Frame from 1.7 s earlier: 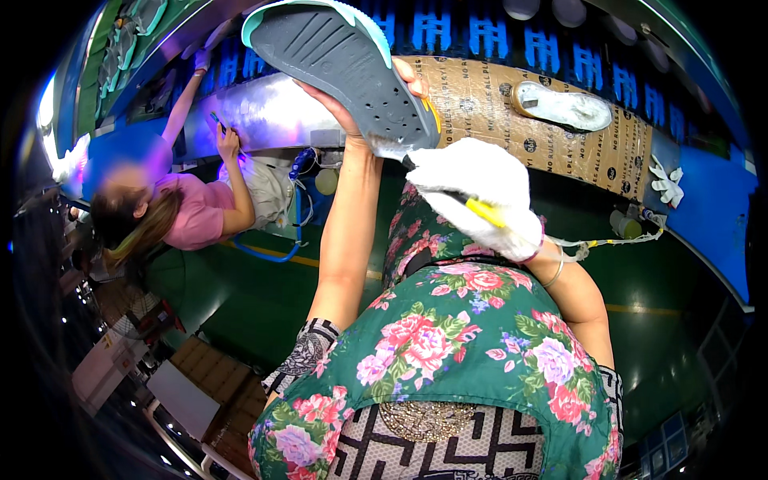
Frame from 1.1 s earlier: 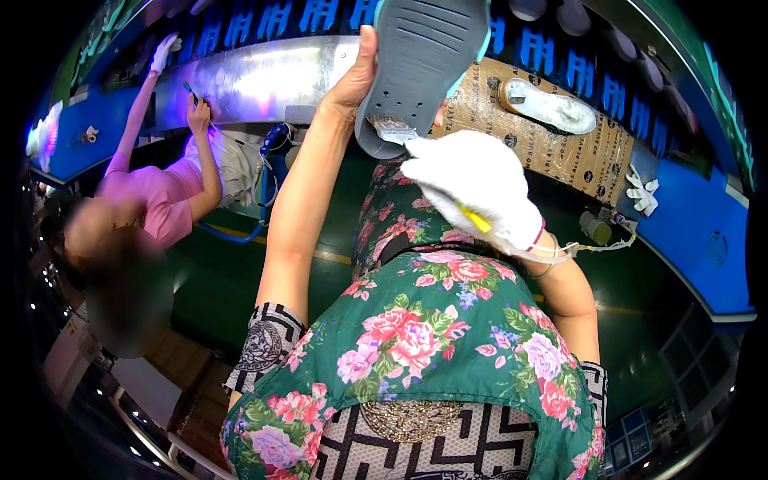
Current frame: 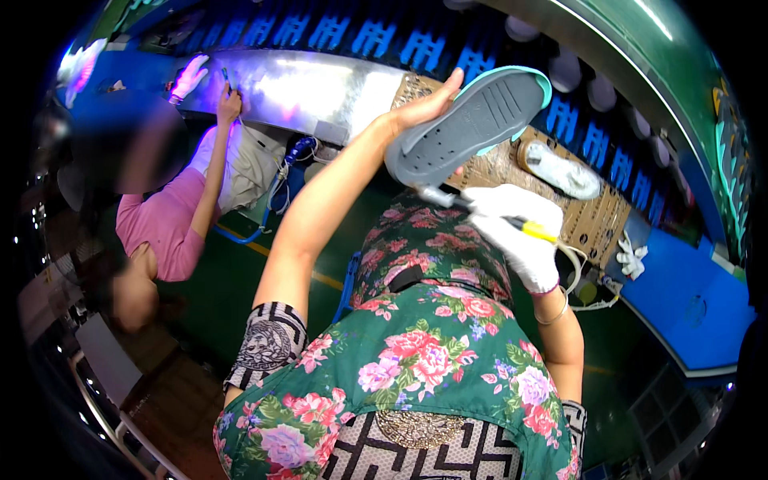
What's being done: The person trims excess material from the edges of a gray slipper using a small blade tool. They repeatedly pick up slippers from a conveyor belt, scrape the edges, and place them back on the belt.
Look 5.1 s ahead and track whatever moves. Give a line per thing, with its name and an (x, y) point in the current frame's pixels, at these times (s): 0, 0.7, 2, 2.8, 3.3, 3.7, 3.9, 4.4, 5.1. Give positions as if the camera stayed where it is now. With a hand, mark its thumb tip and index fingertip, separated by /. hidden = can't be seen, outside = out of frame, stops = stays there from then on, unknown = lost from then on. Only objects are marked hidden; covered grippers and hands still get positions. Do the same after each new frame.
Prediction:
gray sole with teal and orange trim: (468, 125) (461, 147) (449, 79) (448, 68) (432, 61) (453, 70) (465, 75) (511, 99) (518, 107)
yellow-handled brush tool with hose: (498, 216) (516, 192) (508, 168) (501, 199) (522, 199) (509, 217) (517, 210) (507, 216) (496, 222)
left hand: (461, 72)/(491, 119) (404, 117)/(462, 116) (393, 103)/(479, 77) (386, 84)/(491, 70) (371, 79)/(475, 51) (387, 71)/(484, 61) (396, 60)/(493, 65) (460, 53)/(510, 64) (455, 69)/(522, 92)
right hand: (476, 219)/(475, 204) (497, 183)/(496, 168) (481, 160)/(487, 139) (477, 185)/(483, 168) (499, 185)/(507, 168) (482, 201)/(484, 187) (483, 199)/(484, 181) (489, 205)/(481, 189) (474, 213)/(464, 201)

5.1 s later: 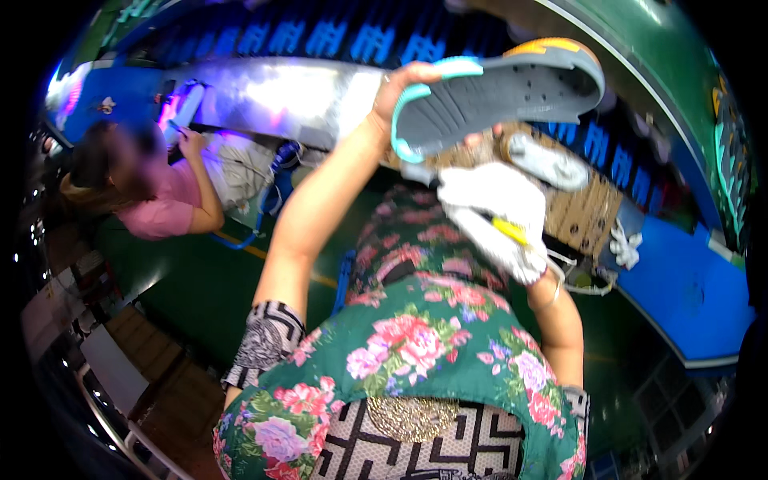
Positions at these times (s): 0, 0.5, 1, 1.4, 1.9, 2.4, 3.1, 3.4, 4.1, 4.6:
gray sole with teal and orange trim: (498, 98) (473, 113) (454, 26) outside stops
yellow-handled brush tool with hose: (480, 214) (547, 144) (564, 185) (518, 184) (502, 177) (503, 170) (502, 183) (527, 201) (540, 214) (543, 208)
white sneaker upper on green last: hidden hidden hidden hidden hidden hidden hidden hidden (474, 9) (509, 17)
left hand: (432, 64)/(502, 84) (417, 100)/(485, 103) (350, 56)/outside outside outside (311, 64)/(287, 64) outside outside (491, 35)/(485, 33) (500, 6)/(501, 10)
right hand: (457, 205)/(447, 194) (523, 132)/(527, 118) (566, 190)/(569, 174) (509, 180)/(514, 167) (499, 177)/(501, 165) (497, 166)/(499, 156) (500, 181)/(502, 170) (523, 193)/(525, 183) (539, 211)/(542, 204) (543, 208)/(546, 200)

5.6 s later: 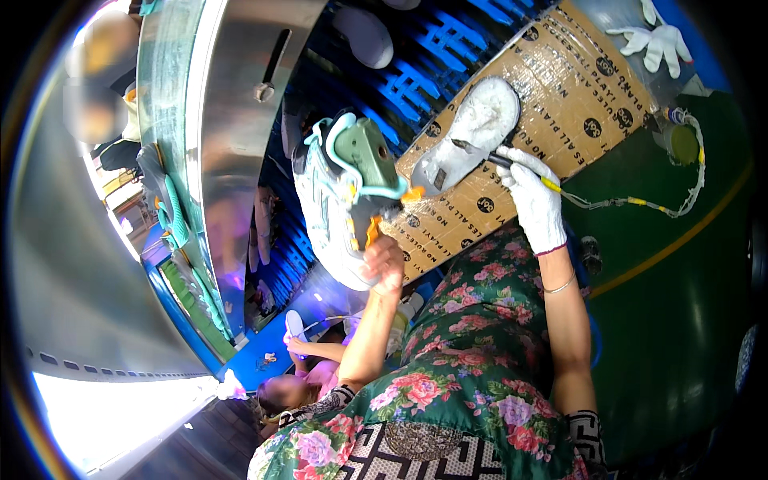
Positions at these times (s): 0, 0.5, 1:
white sneaker upper on green last: (346, 198) (329, 91) (319, 78)
left hand: (355, 236)/(361, 232) (309, 93)/(315, 84) (316, 115)/(340, 111)

